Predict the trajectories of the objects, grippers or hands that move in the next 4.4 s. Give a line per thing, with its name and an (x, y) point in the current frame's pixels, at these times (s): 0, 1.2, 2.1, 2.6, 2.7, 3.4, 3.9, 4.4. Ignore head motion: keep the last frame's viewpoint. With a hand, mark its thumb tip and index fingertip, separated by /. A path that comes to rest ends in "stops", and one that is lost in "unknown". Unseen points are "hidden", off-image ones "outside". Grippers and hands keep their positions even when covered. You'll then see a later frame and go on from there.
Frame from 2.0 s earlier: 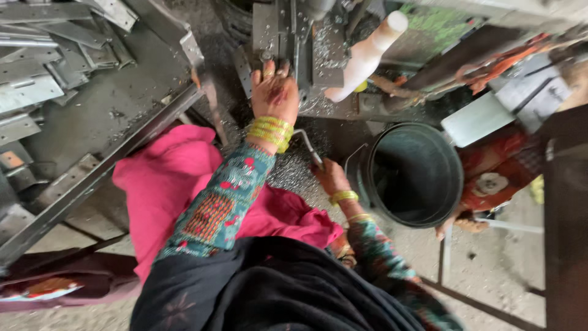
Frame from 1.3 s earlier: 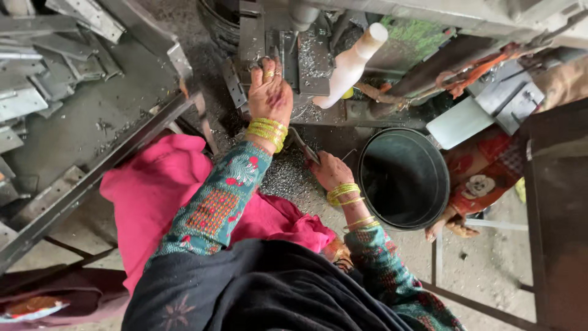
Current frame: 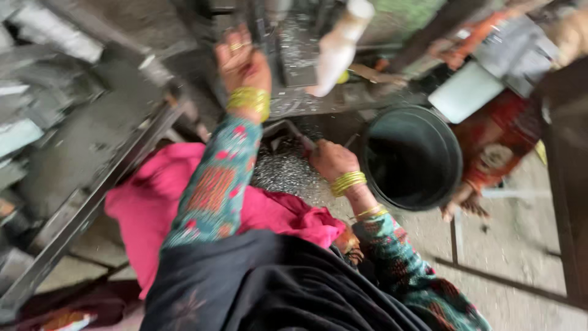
bent metal lever handle: (307, 143) (309, 139) (312, 151) (311, 159) (311, 157) (317, 146) (310, 162) (300, 138)
steel hinge: (248, 28) (267, 61) (260, 65) (258, 46) (256, 46) (260, 35) (248, 30) (164, 103)
left hand: (250, 57)/(244, 45) (279, 82)/(273, 76) (264, 98)/(263, 80) (270, 81)/(266, 73) (267, 87)/(266, 76) (267, 74)/(264, 72) (261, 52)/(247, 28) (174, 109)/(165, 105)
right hand: (312, 160)/(321, 161) (314, 135)/(320, 128) (313, 161)/(322, 156) (311, 167)/(322, 169) (308, 168)/(322, 169) (317, 161)/(322, 165) (312, 169)/(323, 166) (302, 128)/(309, 122)

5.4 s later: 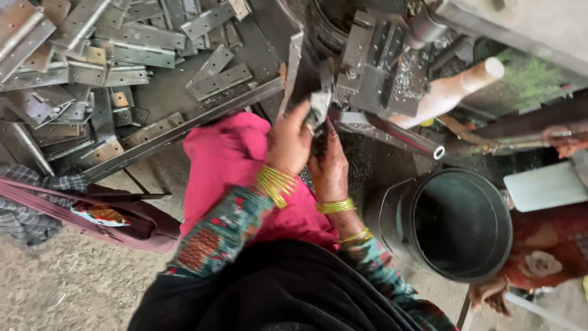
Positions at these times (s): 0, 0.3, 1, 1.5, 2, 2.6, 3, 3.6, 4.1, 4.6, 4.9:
bent metal lever handle: (409, 138) (409, 138) (388, 164) (384, 169) (375, 176) (370, 180) (366, 180) (393, 157) (389, 163) (370, 177) (372, 178)
steel hinge: (318, 110) (337, 146) (394, 67) (395, 65) (390, 69) (388, 59) (391, 46) (387, 95) (371, 99) (379, 77) (384, 65)
left hand: (304, 123)/(304, 98) (317, 134)/(321, 127) (378, 118)/(377, 107) (374, 108)/(373, 96) (377, 98)/(375, 86) (373, 91)/(375, 72) (374, 67)/(376, 47) (373, 112)/(385, 106) (357, 125)/(362, 108) (358, 93)/(361, 77) (366, 66)/(379, 55)
right hand: (317, 151)/(329, 122) (353, 158)/(354, 144) (388, 179)/(398, 175) (381, 186)/(389, 188) (372, 183)/(381, 189) (365, 185)/(374, 191) (363, 188)/(373, 193) (409, 144)/(421, 136) (401, 161)/(405, 152) (369, 184)/(381, 182) (371, 179)/(379, 186)

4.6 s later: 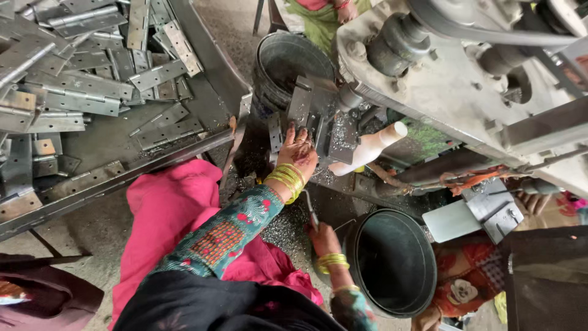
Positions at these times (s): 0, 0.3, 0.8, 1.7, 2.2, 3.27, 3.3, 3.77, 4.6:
bent metal lever handle: (313, 217) (315, 217) (311, 218) (307, 222) (319, 211) (336, 182) (336, 182) (336, 182) (325, 200)
steel hinge: (315, 131) (318, 121) (317, 117) (307, 113) (139, 101) hidden hidden hidden hidden
steel hinge: (163, 119) (163, 119) (163, 119) (163, 119) (163, 119) (194, 128) (196, 127) (244, 168) (327, 104)
left hand: (299, 143)/(301, 130) (305, 122)/(314, 114) (297, 126)/(300, 121) (310, 128)/(305, 108) (167, 120)/(152, 110) (180, 130)/(183, 124) (186, 135)/(187, 126) (235, 159)/(245, 143) (319, 151)/(316, 151)
right hand: (313, 224)/(323, 221) (314, 219)/(322, 225) (307, 223)/(313, 227) (305, 233)/(310, 234) (330, 205)/(338, 202) (245, 196)/(242, 188) (247, 192)/(245, 182) (268, 177)/(271, 159) (323, 215)/(330, 217)

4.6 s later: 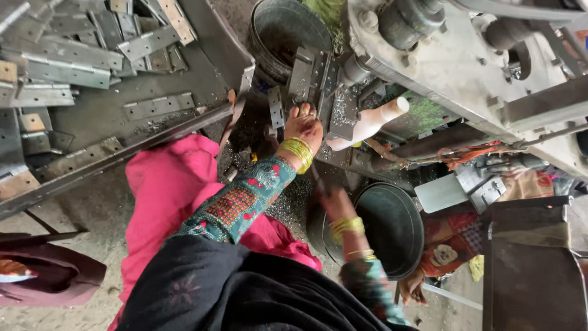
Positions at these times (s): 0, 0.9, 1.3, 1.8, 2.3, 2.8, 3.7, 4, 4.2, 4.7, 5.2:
bent metal lever handle: (319, 180) (309, 190) (310, 189) (324, 187) (325, 184) (306, 203) (309, 195) (313, 190) (303, 200) (324, 188) (329, 171)
steel hinge: (321, 81) (304, 86) (306, 79) (305, 106) (308, 105) (307, 101) (306, 88) (306, 82) (303, 72) (124, 95) hidden
steel hinge: (159, 106) (159, 106) (159, 106) (159, 106) (159, 106) (159, 106) (159, 106) (159, 106) (159, 106) (159, 106) (213, 110)
left hand: (312, 131)/(309, 131) (295, 99)/(302, 84) (296, 95)/(301, 77) (299, 135)/(304, 127) (305, 112)/(307, 105) (304, 115)/(305, 108) (312, 110)/(315, 100) (314, 116)/(316, 108) (305, 107)/(305, 99) (179, 108)/(173, 98) (225, 116)/(217, 103)
right hand: (317, 195)/(323, 197) (311, 201)/(316, 201) (313, 205)/(320, 201) (343, 173)/(353, 165) (335, 165)/(348, 156) (304, 203)/(311, 199) (308, 199)/(317, 202) (311, 203)/(319, 209) (303, 205)/(307, 206) (338, 172)/(340, 170) (256, 165)/(267, 139)

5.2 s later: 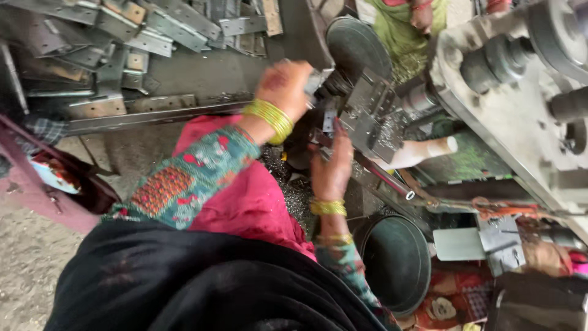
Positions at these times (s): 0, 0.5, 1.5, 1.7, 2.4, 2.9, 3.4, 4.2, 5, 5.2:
bent metal lever handle: (386, 178) (386, 178) (362, 183) (362, 185) (343, 196) (346, 191) (355, 190) (353, 187) (372, 194) (369, 193)
steel hinge: (314, 81) (343, 142) (375, 107) (385, 92) (392, 93) (379, 98) (384, 104) (377, 86) (372, 136) (400, 111)
left hand: (303, 95)/(301, 81) (337, 132)/(333, 122) (354, 119)/(362, 119) (359, 113)/(366, 110) (358, 111)/(367, 115) (363, 105)/(373, 106) (365, 102)/(373, 102) (364, 107)/(369, 92) (362, 150)/(370, 142) (399, 141)/(404, 127)
right hand: (318, 147)/(339, 126) (347, 151)/(346, 141) (353, 191)/(358, 189) (351, 195)/(356, 195) (334, 202)/(338, 209) (341, 201)/(345, 206) (346, 200)/(350, 205) (344, 203)/(351, 209) (389, 179)/(393, 183) (383, 176)/(388, 178)

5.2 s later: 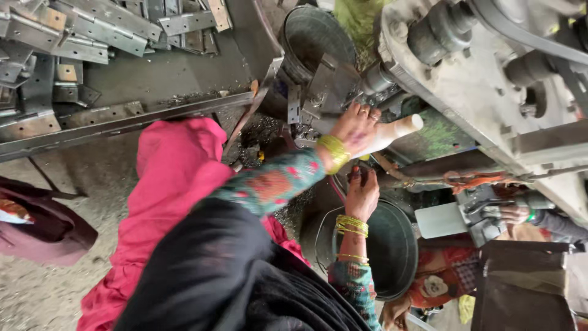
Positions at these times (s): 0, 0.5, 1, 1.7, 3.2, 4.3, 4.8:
bent metal lever handle: (338, 188) (339, 183) (327, 191) (319, 194) (337, 157) (366, 163) (342, 163)
steel hinge: (360, 101) (339, 110) (343, 102) (342, 84) (185, 38) stops
steel hinge: hidden hidden hidden hidden (216, 62) (319, 148) (341, 85)
left hand: (366, 132)/(369, 117) (323, 118)/(330, 115) (336, 111)/(337, 105) (340, 98)/(342, 91) (202, 70)/(203, 58) (313, 131)/(313, 126) (328, 123)/(326, 119)
right hand: (355, 169)/(360, 170) (345, 177)/(351, 171) (324, 199)/(327, 198) (316, 197)/(324, 202) (351, 150)/(362, 144) (330, 154)/(325, 140) (350, 166)/(356, 159)

